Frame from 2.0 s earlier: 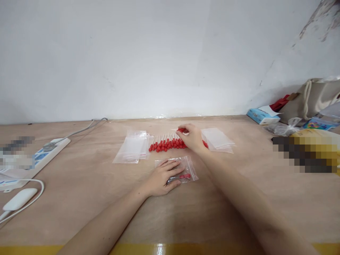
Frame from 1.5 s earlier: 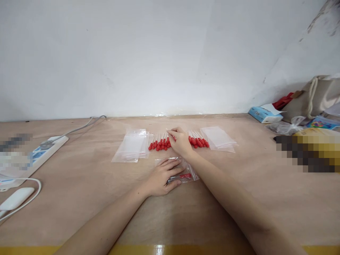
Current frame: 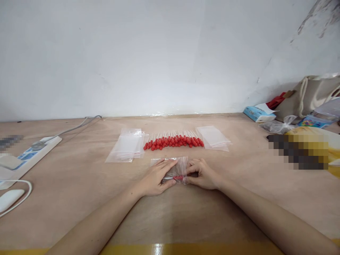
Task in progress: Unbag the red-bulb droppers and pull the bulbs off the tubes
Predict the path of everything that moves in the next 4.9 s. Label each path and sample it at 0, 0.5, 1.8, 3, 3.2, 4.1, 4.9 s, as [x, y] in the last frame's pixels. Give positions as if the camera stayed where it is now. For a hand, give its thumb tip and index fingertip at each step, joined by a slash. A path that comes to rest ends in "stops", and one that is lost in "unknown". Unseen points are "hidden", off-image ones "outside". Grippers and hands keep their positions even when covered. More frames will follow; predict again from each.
clear zip bag: [172, 171] [174, 169] [168, 169] [226, 127] [227, 119] [214, 136] [214, 136]
red-bulb dropper: [175, 178] [205, 142] [149, 134] hidden hidden hidden hidden
left hand: [175, 182]/[179, 161] [174, 182]/[178, 169] [154, 138]/[151, 136] [171, 177]/[174, 162] [171, 177]/[175, 165] [171, 163]/[174, 159] [165, 139]/[166, 135]
right hand: [183, 180]/[184, 180] [217, 145]/[213, 146] [185, 182]/[180, 171] [236, 126]/[235, 124] [236, 126]/[234, 124] [191, 168]/[185, 157] [191, 168]/[185, 157]

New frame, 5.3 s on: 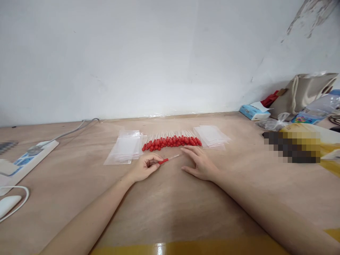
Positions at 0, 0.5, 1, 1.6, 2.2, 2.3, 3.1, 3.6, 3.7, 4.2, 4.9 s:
red dropper bulb: [163, 161] [167, 160] [169, 163] [158, 154] stops
red dropper bulb: hidden hidden hidden hidden hidden hidden [159, 151] [168, 161] [167, 163] [166, 169] [143, 155]
clear dropper tube: [174, 157] [176, 161] [175, 164] [184, 149] [185, 151] hidden hidden hidden hidden hidden hidden
clear dropper tube: hidden hidden hidden hidden hidden hidden [169, 143] [177, 162] [176, 163] [176, 169] [185, 154]
left hand: [160, 165]/[163, 163] [168, 164]/[171, 157] [167, 161]/[168, 165] [157, 157]/[160, 151] [156, 158]/[153, 153] [155, 152]/[153, 148] [157, 156]/[158, 154] [166, 167]/[169, 159] [168, 168]/[171, 161] [166, 168]/[167, 172] [149, 155]/[147, 156]
right hand: [184, 167]/[181, 149] [178, 164]/[175, 162] [178, 164]/[176, 165] [190, 154]/[187, 153] [182, 163]/[183, 156] [182, 163]/[183, 155] [186, 158]/[186, 149] [183, 163]/[180, 161] [183, 165]/[180, 163] [183, 170]/[177, 169] [184, 153]/[182, 155]

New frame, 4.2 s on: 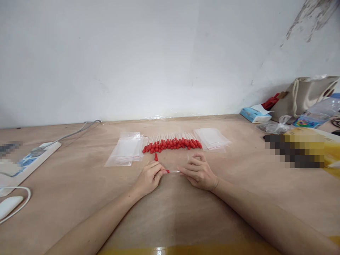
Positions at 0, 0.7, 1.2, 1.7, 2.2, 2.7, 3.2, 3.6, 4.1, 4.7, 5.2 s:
red dropper bulb: [166, 171] [144, 157] [149, 158] stops
red dropper bulb: hidden hidden hidden hidden [152, 142] [172, 161] [170, 168] [171, 170] [169, 170] [139, 156] [142, 156]
clear dropper tube: [176, 171] [185, 156] [185, 154] hidden hidden hidden hidden hidden hidden hidden hidden
clear dropper tube: hidden hidden hidden hidden hidden [182, 161] [177, 169] [177, 171] [176, 169] [186, 152] [184, 157]
left hand: [166, 170]/[167, 174] [150, 157]/[148, 158] [153, 151]/[151, 148] [158, 146]/[159, 146] [151, 144]/[154, 143] [166, 165]/[173, 162] [170, 170]/[172, 170] [169, 172]/[170, 173] [166, 172]/[169, 174] [141, 156]/[144, 151] [147, 156]/[145, 155]
right hand: [183, 173]/[177, 172] [185, 156]/[183, 157] [179, 170]/[180, 159] [181, 169]/[180, 163] [177, 159]/[176, 153] [185, 162]/[181, 156] [181, 169]/[179, 169] [183, 170]/[178, 170] [186, 169]/[177, 171] [192, 155]/[188, 151] [183, 161]/[184, 158]

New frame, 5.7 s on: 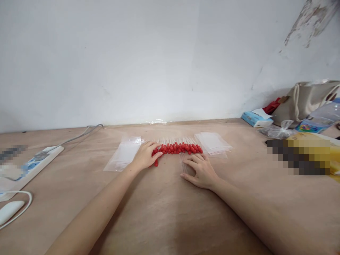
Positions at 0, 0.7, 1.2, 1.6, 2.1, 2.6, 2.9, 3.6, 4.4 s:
red dropper bulb: hidden hidden [171, 166] [170, 170] [170, 177] [170, 178] [141, 163] [144, 160] hidden
clear dropper tube: hidden hidden [181, 164] [177, 170] [177, 176] [177, 177] [188, 156] [186, 159] hidden
right hand: [182, 175]/[182, 162] [183, 176]/[181, 163] [185, 170]/[182, 158] [183, 171]/[178, 167] [187, 176]/[177, 175] [189, 176]/[178, 177] [195, 160]/[192, 157] [185, 162]/[186, 160] [182, 174]/[180, 164]

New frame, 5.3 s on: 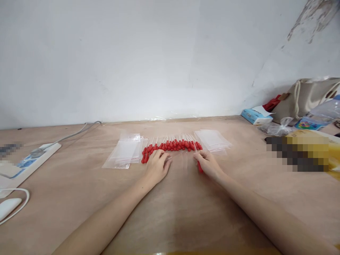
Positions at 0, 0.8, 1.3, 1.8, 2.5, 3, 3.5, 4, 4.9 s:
red dropper bulb: [200, 168] [178, 174] [187, 172] [190, 162] [181, 174] [189, 167] [199, 156] [198, 157] hidden
clear dropper tube: [196, 151] [171, 155] [181, 151] [180, 157] [175, 173] [170, 170] [163, 155] [163, 157] hidden
left hand: [172, 160]/[171, 157] [165, 162]/[166, 163] [175, 177]/[170, 159] [172, 171]/[169, 157] [172, 175]/[175, 171] [159, 172]/[162, 172] [157, 164]/[160, 158] [161, 166]/[162, 158] [156, 164]/[158, 162]
right hand: [195, 154]/[197, 160] [172, 162]/[176, 166] [180, 158]/[184, 163] [188, 163]/[184, 164] [181, 174]/[176, 170] [194, 164]/[192, 165] [199, 157]/[196, 154] [198, 159]/[195, 156] [183, 143]/[181, 144]

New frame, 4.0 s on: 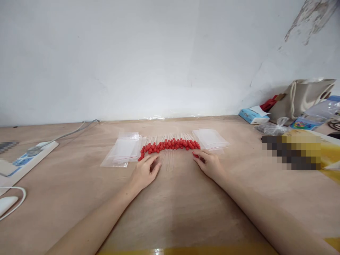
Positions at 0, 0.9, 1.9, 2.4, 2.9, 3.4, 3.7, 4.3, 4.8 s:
red dropper bulb: hidden [181, 142] [178, 169] [177, 172] [179, 175] [194, 156] [203, 150] [198, 152] [198, 153]
clear dropper tube: hidden hidden [170, 170] [170, 173] [171, 174] [162, 153] [161, 155] hidden hidden
left hand: [160, 164]/[160, 156] [154, 162]/[157, 161] [166, 171]/[169, 167] [168, 173]/[168, 172] [167, 175]/[168, 173] [154, 162]/[159, 152] [156, 161]/[161, 155] [164, 174]/[164, 160] [167, 170]/[166, 159]
right hand: [196, 158]/[193, 154] [182, 142]/[179, 143] [182, 174]/[180, 169] [180, 173]/[178, 171] [182, 174]/[180, 175] [195, 159]/[190, 155] [198, 152]/[198, 149] [199, 154]/[198, 155] [192, 147]/[190, 143]

